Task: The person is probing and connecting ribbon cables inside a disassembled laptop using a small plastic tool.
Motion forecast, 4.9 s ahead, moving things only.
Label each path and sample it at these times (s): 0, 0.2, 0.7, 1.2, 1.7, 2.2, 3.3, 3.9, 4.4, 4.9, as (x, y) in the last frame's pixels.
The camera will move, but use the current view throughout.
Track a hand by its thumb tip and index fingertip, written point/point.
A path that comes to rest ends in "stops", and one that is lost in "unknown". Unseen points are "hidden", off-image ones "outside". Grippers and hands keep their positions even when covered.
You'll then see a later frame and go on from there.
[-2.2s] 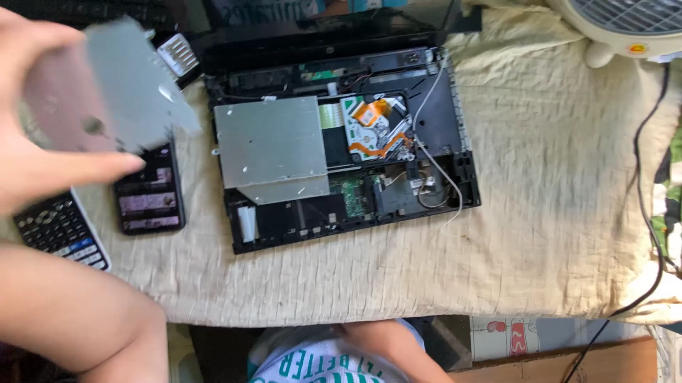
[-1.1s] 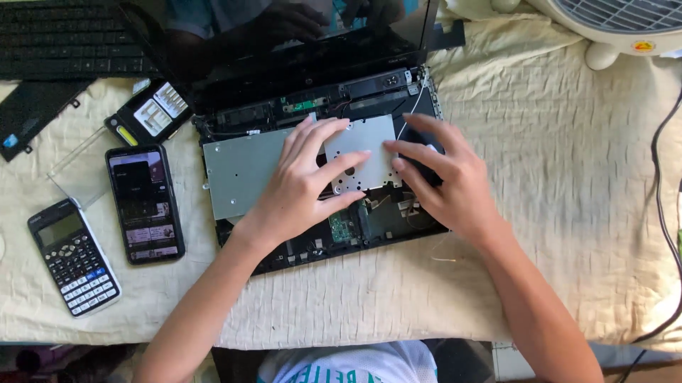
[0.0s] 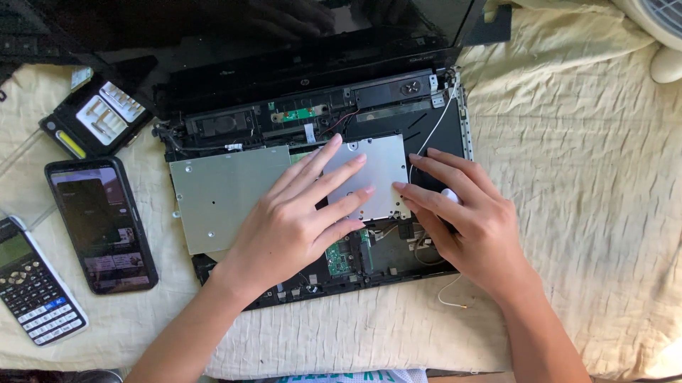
right hand: (411, 199)/(399, 186) (408, 200)/(399, 182) (407, 200)/(399, 181) (407, 200)/(399, 180) (396, 209)/(397, 180) (402, 200)/(395, 179) (402, 200)/(397, 181) (390, 223)/(398, 188) (391, 219)/(409, 174) (396, 221)/(424, 161)

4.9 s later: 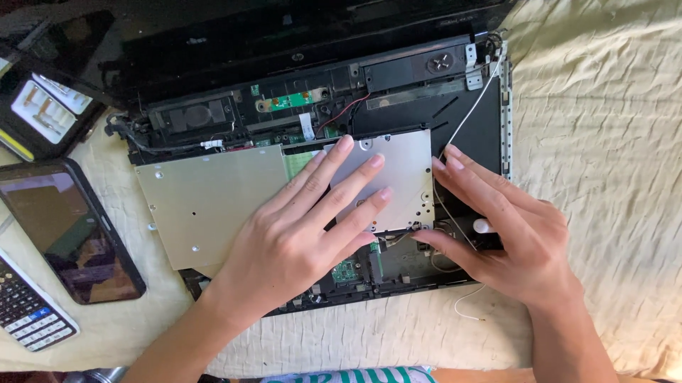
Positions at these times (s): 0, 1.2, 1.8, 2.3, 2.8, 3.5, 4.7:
white precision screwdriver: (483, 226) (490, 228) (487, 229) (487, 231) (490, 230) (560, 125) (491, 86)
right hand: (413, 231)/(455, 167) (424, 229)/(449, 174) (427, 229)/(442, 180) (427, 228)/(440, 180) (427, 228)/(439, 181) (489, 103)/(506, 105) (484, 80)/(469, 80)

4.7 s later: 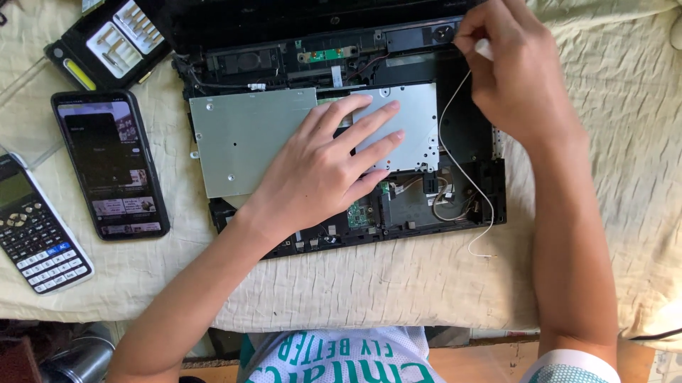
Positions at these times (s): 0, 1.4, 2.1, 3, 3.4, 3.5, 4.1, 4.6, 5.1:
white precision screwdriver: (484, 48) (474, 120) (491, 150) (476, 142) (470, 143) (467, 141) (452, 146) (455, 142) (445, 143)
right hand: (478, 45)/(467, 42) (438, 135)/(444, 125) (475, 136)/(484, 139) (460, 122)/(474, 133) (431, 131)/(467, 134) (432, 134)/(469, 132) (452, 146)/(449, 128) (449, 146)/(457, 128) (450, 129)/(458, 111)

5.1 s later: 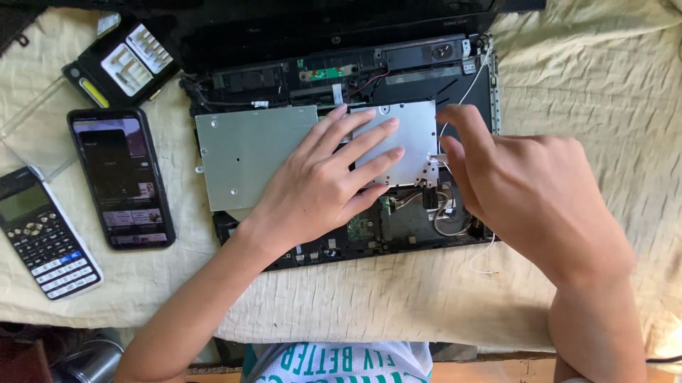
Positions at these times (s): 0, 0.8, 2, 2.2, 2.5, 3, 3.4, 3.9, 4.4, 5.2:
white precision screwdriver: (443, 160) hidden (450, 159) (452, 157) (453, 159) (451, 156) (449, 154) (460, 148) (583, 49) (474, 35)
left hand: (387, 181)/(400, 150) (388, 181)/(400, 151) (385, 192)/(401, 150) stops
right hand: (449, 147)/(457, 129) (442, 154)/(438, 117) (444, 163)/(453, 152) (450, 158)/(451, 145) (440, 167)/(456, 153) (437, 149)/(469, 165) (448, 164)/(448, 155) (450, 143)/(451, 165) (531, 48)/(536, 72) (464, 35)/(471, 39)

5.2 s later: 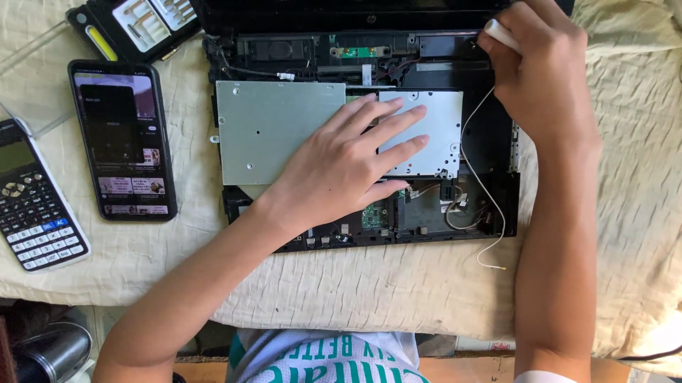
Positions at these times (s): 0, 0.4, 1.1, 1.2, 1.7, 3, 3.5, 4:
white precision screwdriver: (504, 36) (543, 30) (438, 164) (435, 170) (447, 174) (464, 195) (455, 202) (472, 186)
left hand: (402, 182)/(425, 139) (401, 184)/(423, 140) (406, 186)/(402, 161) (403, 194)/(400, 173) (402, 176)/(404, 166) (395, 173)/(411, 176) (390, 168)/(407, 169) (393, 191)/(403, 164)
right hand: (494, 35)/(502, 40) (522, 25)/(528, 37) (409, 170)/(405, 178) (406, 180)/(401, 186) (414, 174)/(408, 179) (453, 210)/(457, 175) (436, 207)/(451, 181) (472, 194)/(460, 172)

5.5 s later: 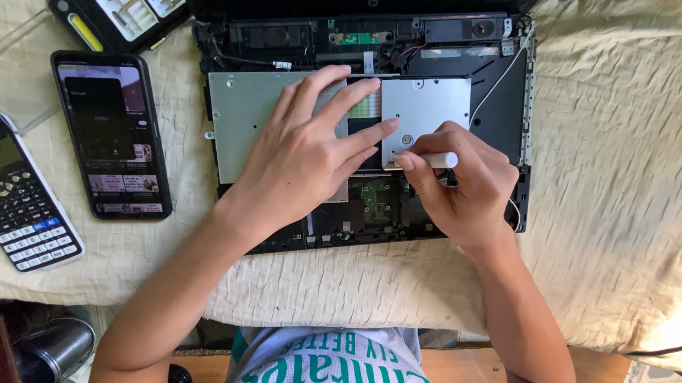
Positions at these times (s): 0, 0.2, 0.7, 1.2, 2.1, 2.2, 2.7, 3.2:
white precision screwdriver: (428, 161) (424, 161) (420, 168) (411, 166) (405, 171) (404, 170) (401, 168) hidden
left hand: (372, 147)/(397, 120) (370, 149)/(397, 121) (407, 178)/(405, 154) (406, 162)/(403, 160) (405, 168)/(412, 167) (406, 180)/(416, 160) (401, 166)/(410, 163) (380, 216)/(374, 128)
right hand: (403, 152)/(417, 156) (392, 158)/(429, 166) (375, 160)/(433, 176) (429, 172)/(413, 138) (423, 179)/(420, 173) (400, 172)/(434, 184) (417, 173)/(417, 175) (365, 141)/(456, 187)

